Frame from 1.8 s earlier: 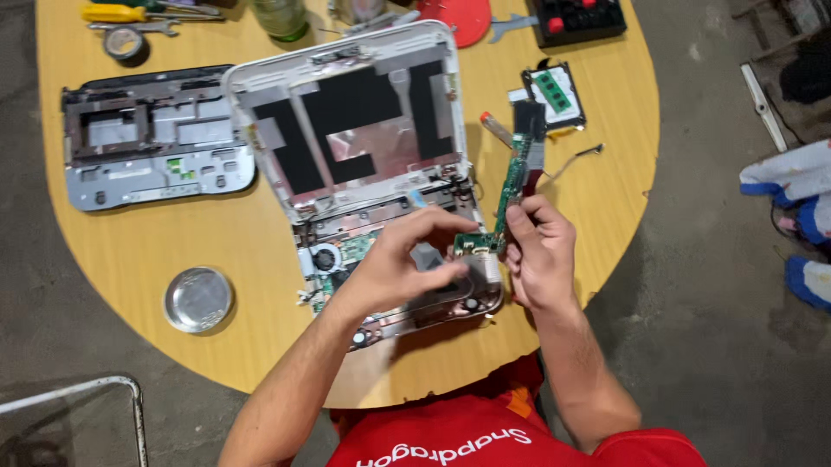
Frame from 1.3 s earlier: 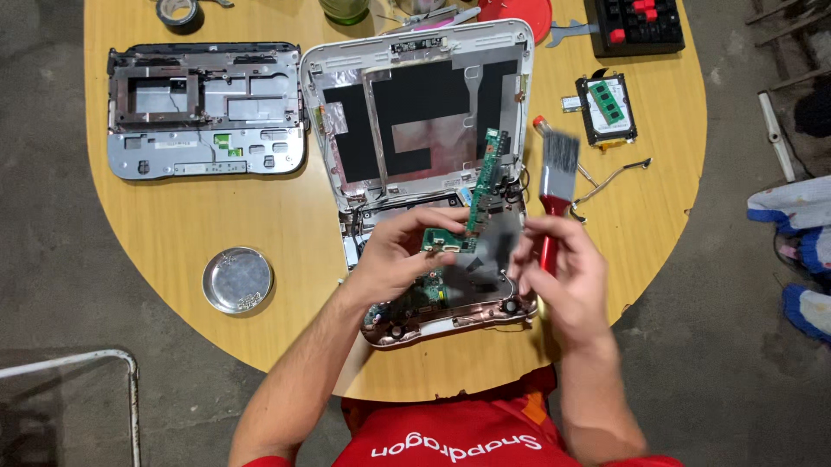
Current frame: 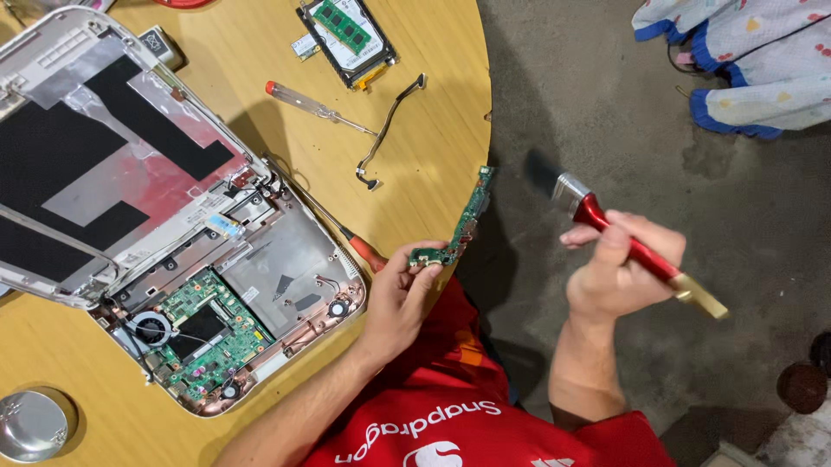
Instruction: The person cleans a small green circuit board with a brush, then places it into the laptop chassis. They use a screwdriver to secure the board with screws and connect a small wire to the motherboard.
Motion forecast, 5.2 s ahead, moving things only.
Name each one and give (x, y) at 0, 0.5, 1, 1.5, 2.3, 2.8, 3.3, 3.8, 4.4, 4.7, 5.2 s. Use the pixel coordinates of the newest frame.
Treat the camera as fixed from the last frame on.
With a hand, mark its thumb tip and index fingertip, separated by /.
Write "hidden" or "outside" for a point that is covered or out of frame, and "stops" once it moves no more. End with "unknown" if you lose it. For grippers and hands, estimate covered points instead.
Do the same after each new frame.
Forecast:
small green L-shaped circuit board: (465, 227) (473, 212) (469, 212) (467, 207) (453, 204) (459, 196) (457, 192) (450, 200) (458, 209) (461, 212) (464, 214)
red-handled paintbrush: (608, 227) (599, 186) (550, 211) (561, 213) (514, 219) (523, 231) (544, 232) (530, 242) (556, 254) (551, 269) (544, 290)
left hand: (437, 266)/(443, 241) (451, 250)/(453, 225) (448, 249)/(452, 226) (448, 246)/(451, 223) (445, 241)/(444, 220) (441, 241)/(442, 218) (445, 247)/(441, 225) (448, 256)/(445, 233) (455, 261)/(451, 236) stops
right hand: (606, 229)/(609, 219) (595, 174)/(595, 183) (557, 194)/(548, 203) (570, 189)/(558, 192) (512, 208)/(510, 204) (517, 220)/(505, 224) (546, 224)/(532, 222) (539, 236)/(526, 233) (561, 262)/(544, 237) (545, 282)/(532, 263) (540, 296)/(527, 275)

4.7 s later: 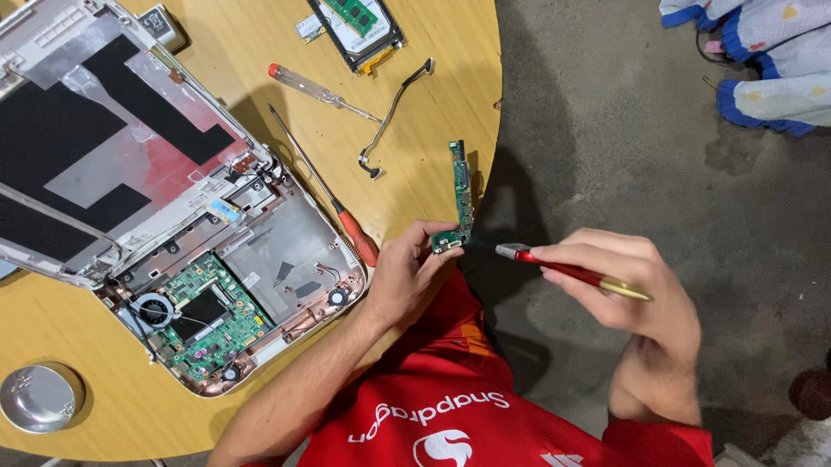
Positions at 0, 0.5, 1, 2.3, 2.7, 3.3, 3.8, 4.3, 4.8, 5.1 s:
small green L-shaped circuit board: (464, 202) (467, 204) (470, 204) (493, 213) (462, 230) (469, 227) (468, 227) (473, 223) (463, 231) (462, 232)
red-handled paintbrush: (552, 265) (544, 286) (538, 276) (521, 278) (551, 252) (578, 297) (527, 327) (514, 306) (547, 289) (522, 271)
left hand: (459, 252)/(454, 229) (459, 254)/(456, 232) (460, 258)/(461, 233) (441, 241)/(451, 221) (449, 250)/(450, 230) (447, 273)/(453, 261) (444, 276)/(454, 261) (447, 272)/(446, 268) stops
right hand: (546, 278)/(532, 258) (539, 293)/(526, 271) (531, 288)/(516, 275) (548, 313)/(531, 258) (595, 268)/(572, 248) (620, 324)/(598, 299) (561, 335)/(545, 313) (541, 327)/(536, 300) (566, 323)/(561, 284) (539, 289)/(539, 274)

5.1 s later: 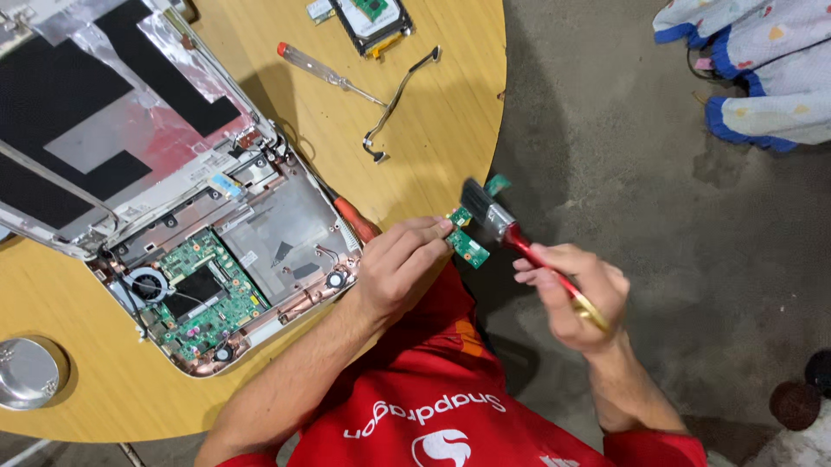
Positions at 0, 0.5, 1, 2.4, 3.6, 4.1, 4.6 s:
small green L-shaped circuit board: (466, 213) (454, 215) (460, 210) (315, 303) (370, 226) (370, 226) (294, 246)
red-handled paintbrush: (526, 249) (589, 257) (550, 254) (435, 175) (423, 166) stops
thin speaker wire with white connector: (327, 252) (327, 252) (327, 252) (327, 252) (327, 252) (319, 261) (335, 321)
left hand: (450, 246)/(447, 248) (429, 224)/(421, 197) (438, 228)/(434, 207) (285, 325)/(252, 281) (324, 287)/(305, 279) (309, 285)/(304, 287) (308, 339)/(305, 331)
right hand: (539, 273)/(539, 259) (624, 282)/(620, 251) (557, 260)/(558, 256) (420, 213)/(423, 182) (347, 280)/(348, 252) (348, 277)/(349, 251) (314, 294)/(300, 274)

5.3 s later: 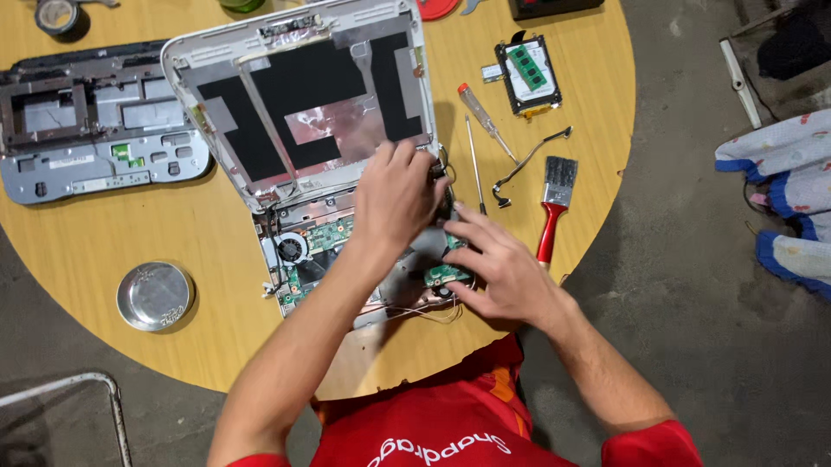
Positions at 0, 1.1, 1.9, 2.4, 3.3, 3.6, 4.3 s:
small green L-shaped circuit board: (452, 243) (447, 239) (439, 241) (438, 227) (441, 223) (443, 225) (447, 225)
black laptop hinge cable: (445, 169) (429, 216) (420, 218) (422, 219) (426, 217) (428, 220) (432, 220)
left hand: (445, 176)/(431, 165) (423, 251)/(427, 240) (392, 250)/(406, 246) (408, 255)/(408, 253) (422, 272)/(414, 242) (424, 274)/(421, 247) (431, 262)/(424, 248)
right hand: (445, 284)/(447, 262) (439, 282)/(444, 261) (434, 295)/(440, 271) (435, 274)/(437, 253) (439, 268)/(435, 243) (436, 264)/(441, 229) (441, 261)/(463, 239)

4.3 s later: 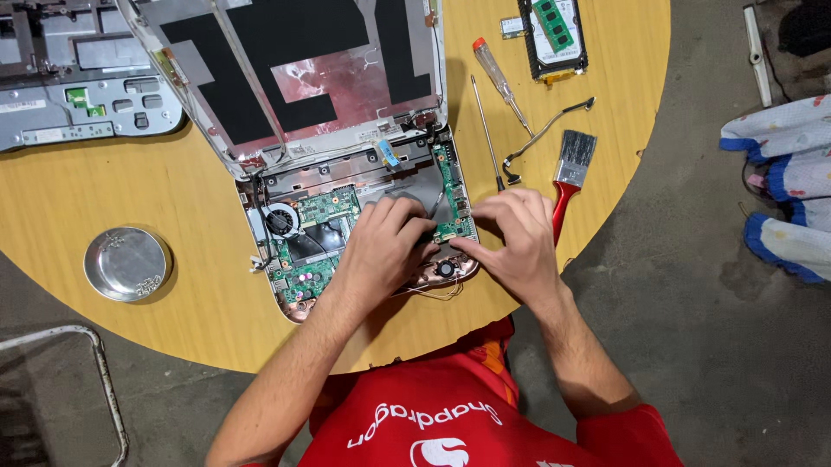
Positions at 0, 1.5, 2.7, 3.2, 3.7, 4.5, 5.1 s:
long orange-handled screwdriver: (497, 176) (497, 176) (492, 177) (331, 343) outside outside (85, 297)
left hand: (435, 240)/(428, 225) (429, 243)/(426, 227) (408, 266)/(393, 232) (206, 366)/(176, 343) (127, 346)/(132, 331) (153, 290)/(38, 254) (124, 311)/(24, 279)
right hand: (447, 240)/(472, 219) (445, 236)/(448, 224) (499, 225)/(523, 227) (407, 306)/(415, 276) (156, 308)/(166, 320) (92, 259)/(91, 257) (201, 244)/(195, 252)

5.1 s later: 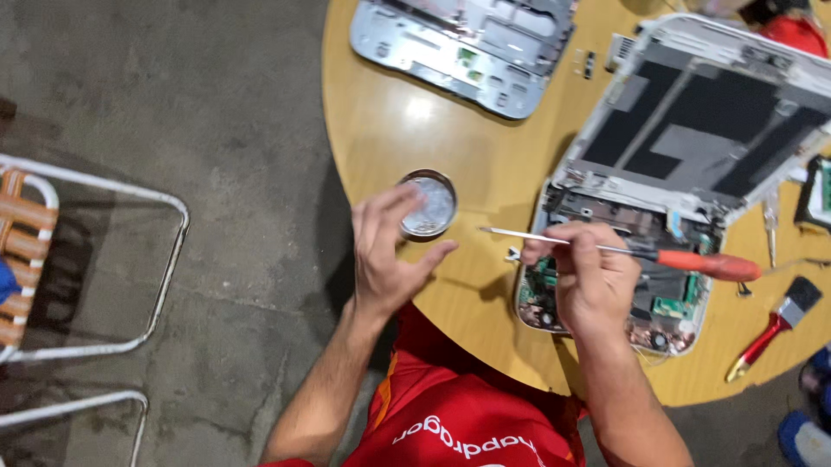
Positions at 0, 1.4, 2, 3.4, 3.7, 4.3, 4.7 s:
long orange-handled screwdriver: (630, 252) outside outside outside outside outside outside
left hand: (466, 247)/(419, 184) (703, 301)/(704, 297) (705, 319)/(703, 311) (672, 312)/(688, 290) (668, 311)/(677, 297) stops
right hand: (578, 232)/(550, 231) (800, 337)/(753, 330) (807, 351)/(763, 345) (802, 246)/(763, 254) (794, 247)/(757, 254) (805, 248)/(766, 252) (815, 243)/(775, 248)

